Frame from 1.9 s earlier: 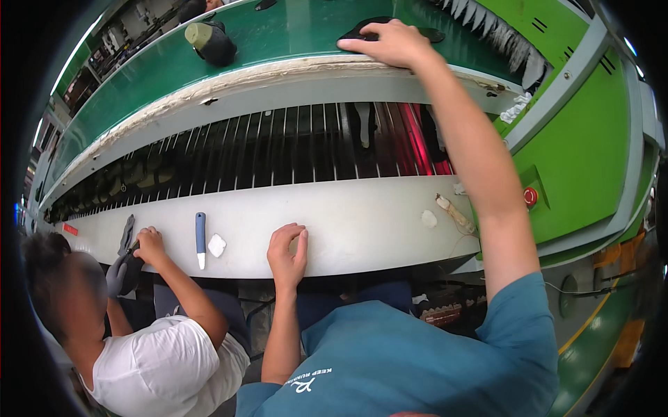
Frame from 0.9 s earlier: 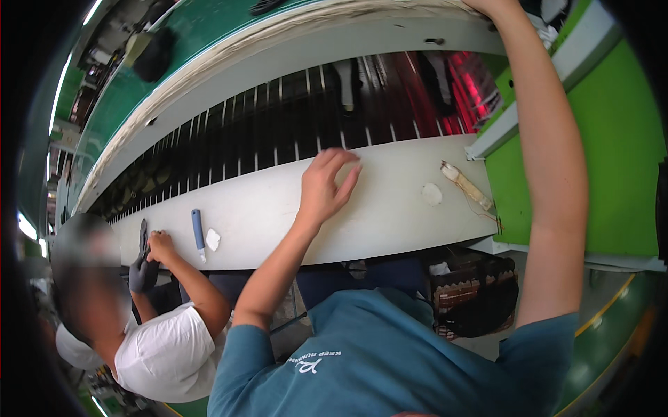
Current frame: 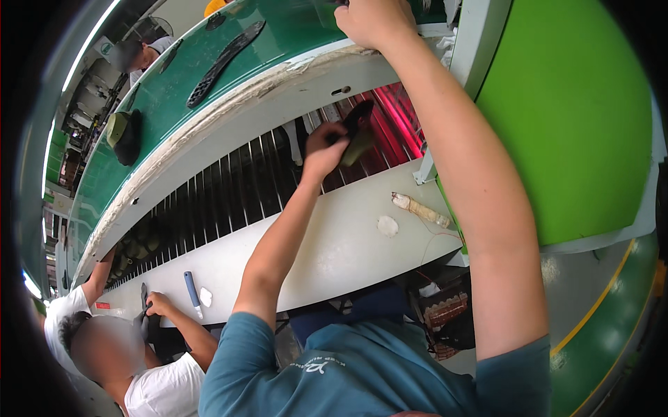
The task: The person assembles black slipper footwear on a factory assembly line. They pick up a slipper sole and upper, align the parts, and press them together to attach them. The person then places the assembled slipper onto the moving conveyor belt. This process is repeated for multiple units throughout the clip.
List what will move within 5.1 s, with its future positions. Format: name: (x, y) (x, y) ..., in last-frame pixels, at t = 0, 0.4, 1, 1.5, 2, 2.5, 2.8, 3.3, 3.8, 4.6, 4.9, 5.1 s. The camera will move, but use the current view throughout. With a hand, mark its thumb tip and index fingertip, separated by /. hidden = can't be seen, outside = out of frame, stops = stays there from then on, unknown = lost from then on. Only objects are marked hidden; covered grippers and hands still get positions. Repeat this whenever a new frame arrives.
black rubber slipper sole: (342, 3) (349, 0) (250, 256) (261, 275) (327, 255) (365, 243) (361, 250) (358, 250) (326, 270) (298, 288) stops
black perforated slipper upper on green last: (353, 127) (284, 239) (253, 314) (253, 314) (253, 314) (247, 266) (243, 278) (236, 285) (231, 291) (234, 296) stops
left hand: (345, 138)/(342, 130) (294, 292)/(302, 287) (150, 271)/(184, 216) (161, 274)/(197, 269) (257, 209)/(257, 197) (250, 222)/(249, 202) (257, 247)/(248, 217) (247, 252)/(243, 225) (231, 262)/(238, 234) (235, 286)/(238, 245) stops
right hand: (352, 1)/outside (335, 4)/outside (272, 308)/(266, 300) (283, 320)/(273, 316) (311, 278)/(306, 280) (349, 258)/(342, 259) (340, 263)/(335, 265) (338, 265)/(332, 267) (304, 290)/(299, 282) (282, 300)/(290, 302) stops

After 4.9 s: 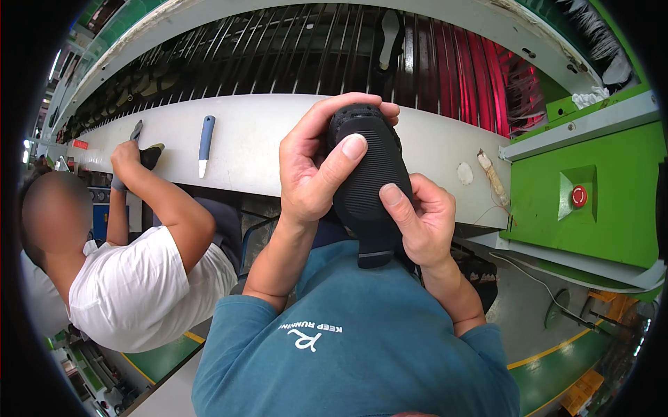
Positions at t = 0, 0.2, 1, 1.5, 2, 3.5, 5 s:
black rubber slipper sole: (372, 186) (372, 185) (374, 185) (373, 184) (371, 189) (389, 144) (332, 198)
black perforated slipper upper on green last: (358, 154) (358, 154) (360, 155) (359, 156) (360, 161) (353, 146) (323, 173)
left hand: (363, 141)/(374, 98) (365, 139)/(373, 98) (366, 139)/(376, 101) (363, 140)/(375, 106) (358, 147)/(376, 114) (327, 71)/(393, 81) (298, 185)/(316, 142)
right hand: (384, 190)/(378, 197) (384, 190)/(378, 197) (385, 190)/(382, 199) (383, 193)/(382, 200) (383, 197)/(384, 206) (375, 109)/(390, 114) (346, 192)/(358, 182)

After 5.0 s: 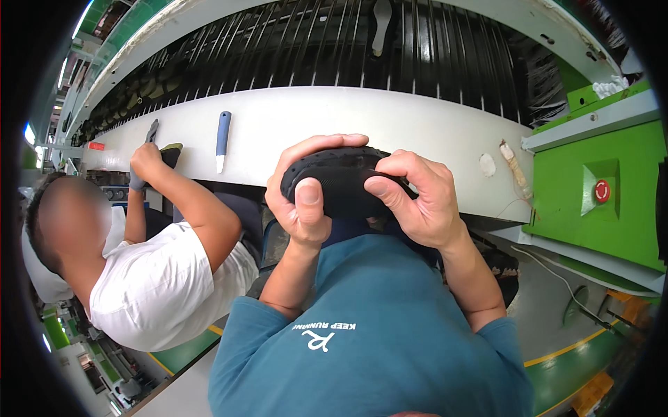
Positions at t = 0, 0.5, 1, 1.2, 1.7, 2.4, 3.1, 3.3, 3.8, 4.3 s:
black rubber slipper sole: (350, 194) (342, 218) (347, 222) (348, 223) (370, 234) (386, 252) (426, 232) (418, 226) (396, 186) (393, 191)
black perforated slipper upper on green last: (339, 167) (328, 192) (336, 196) (339, 197) (362, 215) (374, 222) (406, 200) (399, 190) (385, 169) (381, 165)
left hand: (312, 182)/(331, 135) (319, 211)/(321, 172) (323, 220)/(328, 182) (328, 219)/(334, 183) (369, 245)/(369, 206) (392, 260)/(405, 208) (424, 239)/(440, 177) (415, 217)/(431, 165) (415, 219)/(412, 141) (388, 189)/(403, 123)
right hand: (364, 187)/(377, 176) (344, 206)/(362, 194) (349, 209)/(379, 203) (353, 210)/(389, 199) (377, 229)/(399, 167) (376, 271)/(372, 189) (430, 231)/(411, 157) (417, 206)/(407, 146) (406, 174)/(392, 128) (409, 155)/(395, 120)

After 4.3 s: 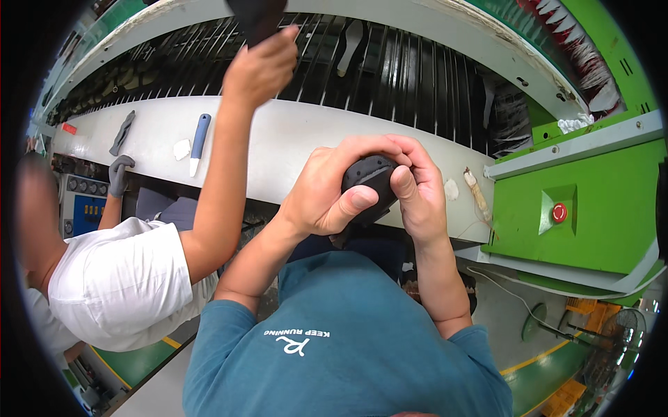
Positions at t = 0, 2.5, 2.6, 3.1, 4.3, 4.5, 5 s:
black rubber slipper sole: (376, 206) (405, 196) (406, 196) (397, 199) (353, 164) (352, 163) (357, 169)
black perforated slipper upper on green last: (367, 182) (352, 155) (353, 157) (352, 154) (330, 144) stops
left hand: (378, 204)/(390, 147) (368, 136)/(337, 93) (372, 148)/(344, 93) (370, 145)/(352, 92) (271, 108)/(328, 90) (271, 106)/(327, 91) (349, 134)/(329, 95)
right hand: (394, 176)/(379, 143) (377, 187)/(406, 171) (378, 193)/(405, 179) (385, 165)/(401, 189) (326, 162)/(360, 126) stops

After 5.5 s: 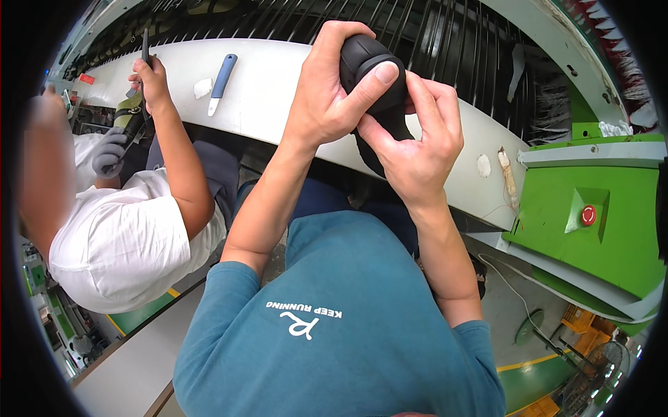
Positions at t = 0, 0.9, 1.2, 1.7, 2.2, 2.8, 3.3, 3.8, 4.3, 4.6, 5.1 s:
black rubber slipper sole: (390, 117) (377, 140) (357, 157) (350, 160) (347, 158) (340, 154) (344, 159) (342, 163) (357, 163) stops
black perforated slipper upper on green last: (367, 92) (353, 109) (338, 127) (352, 135) (353, 137) (349, 133) (346, 135) (349, 140) (357, 136) stops
left hand: (395, 73)/(371, 43) (355, 114)/(331, 61) (331, 149)/(311, 84) (339, 146)/(320, 97) (330, 144)/(316, 112) (322, 130)/(311, 110) (313, 141)/(308, 116) (310, 146)/(306, 122) (334, 145)/(312, 115) (339, 149)/(307, 119) (343, 149)/(309, 119)
right hand: (361, 116)/(400, 76) (350, 141)/(380, 93) (338, 162)/(355, 117) (331, 165)/(344, 123) (326, 163)/(342, 123) (321, 161)/(337, 119) (355, 162)/(371, 141) (336, 149)/(352, 121) (378, 163)/(392, 155) (375, 159)/(387, 159) (376, 157)/(391, 147)

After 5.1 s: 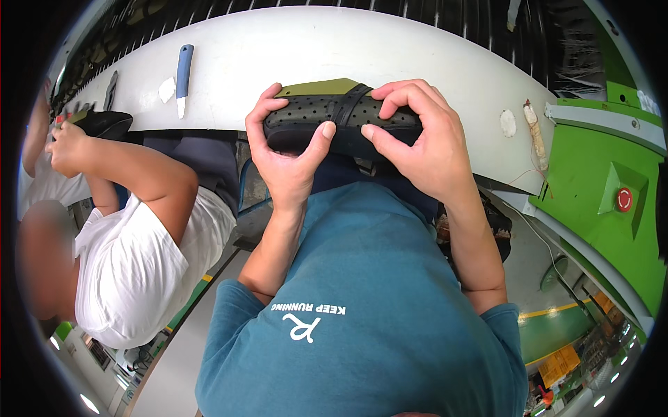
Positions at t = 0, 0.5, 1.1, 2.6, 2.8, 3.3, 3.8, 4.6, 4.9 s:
black rubber slipper sole: (349, 141) (357, 142) (380, 101) (387, 118) (385, 116) (389, 123) (390, 123) (392, 114) (399, 121)
black perforated slipper upper on green last: (343, 108) (352, 107) (362, 93) (389, 93) (388, 92) (390, 98) (391, 98) (392, 92) (397, 97)
left hand: (332, 127)/(284, 100) (331, 121)/(282, 93) (360, 143)/(332, 92) (357, 112)/(348, 91) (364, 111)/(343, 97) (369, 121)/(343, 107) (371, 121)/(347, 108) (367, 110)/(339, 99) (374, 121)/(343, 112)
right hand: (374, 130)/(391, 118) (399, 127)/(401, 102) (385, 118)/(464, 61) (412, 118)/(426, 110) (409, 116)/(426, 111) (410, 125)/(426, 122) (409, 122)/(426, 119) (406, 109)/(445, 104) (432, 125)/(450, 117)

